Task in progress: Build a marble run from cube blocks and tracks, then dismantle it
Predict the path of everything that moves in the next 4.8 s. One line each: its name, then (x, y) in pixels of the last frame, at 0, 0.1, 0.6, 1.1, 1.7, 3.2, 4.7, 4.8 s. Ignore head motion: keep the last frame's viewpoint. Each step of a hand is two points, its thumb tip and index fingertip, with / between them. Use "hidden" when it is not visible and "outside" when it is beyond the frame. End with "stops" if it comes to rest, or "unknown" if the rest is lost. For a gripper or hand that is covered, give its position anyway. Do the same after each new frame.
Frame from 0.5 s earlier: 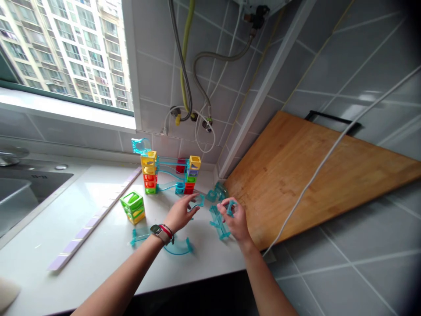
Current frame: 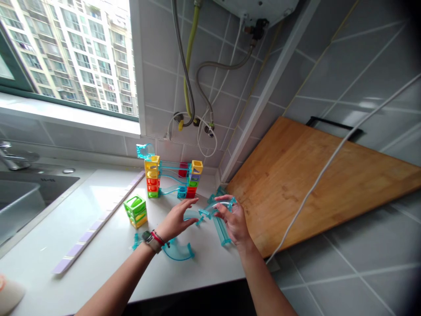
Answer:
teal curved track: (222, 205) (218, 204) (190, 191) (176, 157) (161, 143) stops
left hand: (197, 219)/(200, 200) (196, 219)/(197, 202) (178, 205)/(179, 210) (136, 171)/(135, 167) (152, 164)/(152, 154) (149, 166)/(152, 156) (152, 164)/(153, 151) (152, 164)/(154, 152)
right hand: (218, 204)/(221, 200) (212, 201)/(216, 200) (181, 208)/(178, 190) (170, 162)/(169, 155) (151, 151)/(153, 148) (154, 163)/(157, 162) (155, 166)/(155, 159) (154, 167)/(156, 158)

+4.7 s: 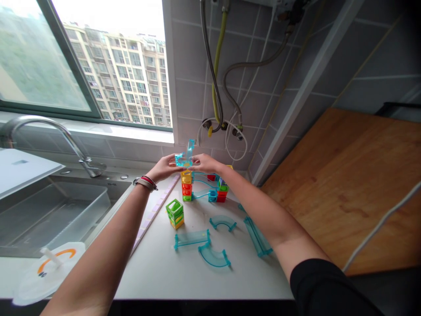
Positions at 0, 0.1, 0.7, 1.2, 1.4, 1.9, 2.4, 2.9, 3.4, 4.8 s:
teal curved track: (190, 150) (191, 150) (195, 147) (207, 162) (211, 177) (207, 186) (203, 179) (187, 159) stops
left hand: (187, 170)/(186, 158) (187, 171)/(187, 159) (187, 172)/(188, 163) (187, 172)/(179, 149) (180, 181)/(167, 161) (202, 205)/(199, 189) (191, 192)/(190, 183) (188, 172)/(188, 158) (187, 172)/(189, 162) (187, 173)/(190, 166)
right hand: (189, 171)/(189, 165) (189, 172)/(189, 164) (185, 156)/(188, 157) (208, 166)/(210, 148) (217, 170)/(209, 162) (207, 194)/(198, 181) (196, 183)/(196, 176) (183, 165)/(184, 157) (185, 168)/(186, 160) (185, 170)/(187, 166)

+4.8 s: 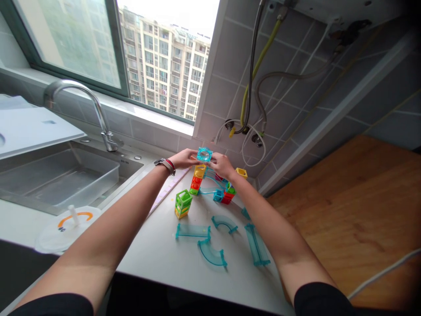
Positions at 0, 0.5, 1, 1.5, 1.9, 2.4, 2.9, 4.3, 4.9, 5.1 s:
green cube block: (184, 198) (184, 198) (184, 198) (184, 198) (184, 198) (184, 198) (184, 198) (184, 198) (186, 199) (194, 205)
yellow cube block: (182, 215) (182, 215) (182, 215) (182, 215) (182, 215) (182, 215) (182, 215) (182, 215) (176, 207) (181, 212)
left hand: (204, 167)/(206, 161) (203, 167)/(204, 160) (202, 166)/(205, 160) (206, 164)/(208, 145) (203, 158)/(206, 148) (201, 155)/(207, 147) (205, 159)/(208, 147) (187, 252)/(193, 251) (190, 205)/(186, 194) (192, 212)/(194, 196)
right hand: (201, 163)/(203, 160) (207, 166)/(204, 161) (206, 168)/(203, 163) (209, 161)/(208, 146) (210, 157)/(205, 149) (210, 156)/(205, 148) (210, 159)/(207, 146) (235, 260)/(230, 253) (224, 240)/(220, 233) (188, 219)/(201, 198)

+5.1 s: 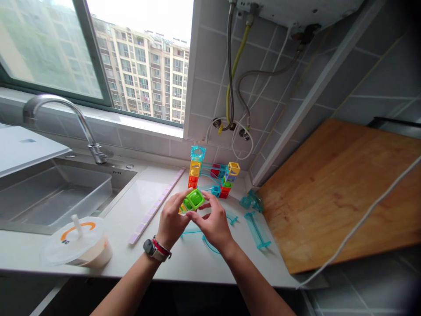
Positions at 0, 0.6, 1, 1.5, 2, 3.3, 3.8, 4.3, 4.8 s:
teal curved track: (198, 154) (198, 154) (198, 154) (198, 154) (198, 154) (197, 149) (190, 149) stops
green cube block: (195, 199) (218, 188) (220, 183) (206, 161) (185, 156) (195, 155) (183, 153) (180, 151) (180, 151)
green cube block: (187, 205) (176, 205) stops
yellow cube block: (182, 209) (172, 210) (170, 211) stops
left hand: (194, 207)/(193, 191) (182, 208)/(182, 196) (190, 201)/(187, 183) (196, 163)/(186, 150) (195, 162)/(184, 151) (204, 162)/(193, 149) (189, 154)/(183, 148) stops
right hand: (190, 213)/(200, 192) (221, 188)/(217, 183) (225, 187)/(217, 176) (199, 164)/(211, 152) (203, 172)/(205, 152) (204, 153)/(194, 147) (196, 151)/(190, 144) stops

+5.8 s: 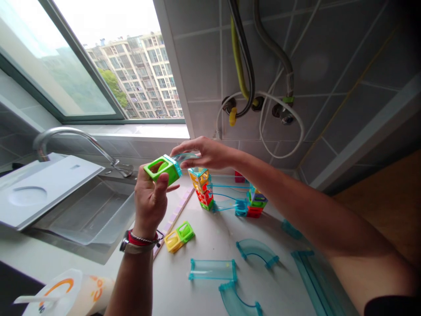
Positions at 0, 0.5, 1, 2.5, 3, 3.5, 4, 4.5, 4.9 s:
teal curved track: (184, 158) (187, 156) (188, 162) (199, 160) stops
green cube block: (162, 170) (167, 167) (171, 176) (190, 172) (184, 173) (185, 175) (181, 181) stops
left hand: (167, 173)/(163, 166) (173, 177)/(168, 162) (176, 196)/(165, 162) (208, 193)/(208, 183) (211, 191)/(211, 181) (212, 187)/(212, 181) (199, 203)/(194, 182) (184, 245)/(183, 227) (180, 250)/(182, 242)
right hand: (182, 166)/(171, 159) (185, 166)/(172, 157) (190, 166)/(173, 160) (254, 199)/(256, 188) (254, 199)/(267, 177) (257, 189)/(261, 169) (286, 201)/(297, 181) outside outside

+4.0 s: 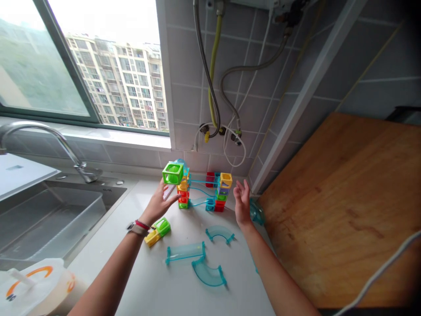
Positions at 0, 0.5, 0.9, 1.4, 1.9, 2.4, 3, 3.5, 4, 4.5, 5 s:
green cube block: (162, 227) (162, 227) (160, 229) (162, 239) (218, 261) (228, 241) (237, 215) (232, 217) (228, 218) (225, 223) (225, 223)
yellow cube block: (153, 238) (153, 238) (152, 238) (161, 257) (203, 264) (214, 240) (197, 217) (194, 221) stops
left hand: (181, 196)/(176, 182) (162, 236)/(162, 221) (161, 238)/(161, 233) (154, 250)/(160, 236) (213, 271)/(212, 248) (217, 248)/(222, 232) (198, 223)/(198, 211) (193, 222)/(198, 210) (195, 231)/(196, 211) (212, 291)/(212, 270) (215, 280)/(216, 286)
right hand: (237, 189)/(243, 179) (233, 280)/(230, 275) (234, 280)/(230, 275) (234, 279)/(231, 273) (236, 278)/(235, 254) (227, 257)/(228, 236) (245, 214)/(240, 209) unknown

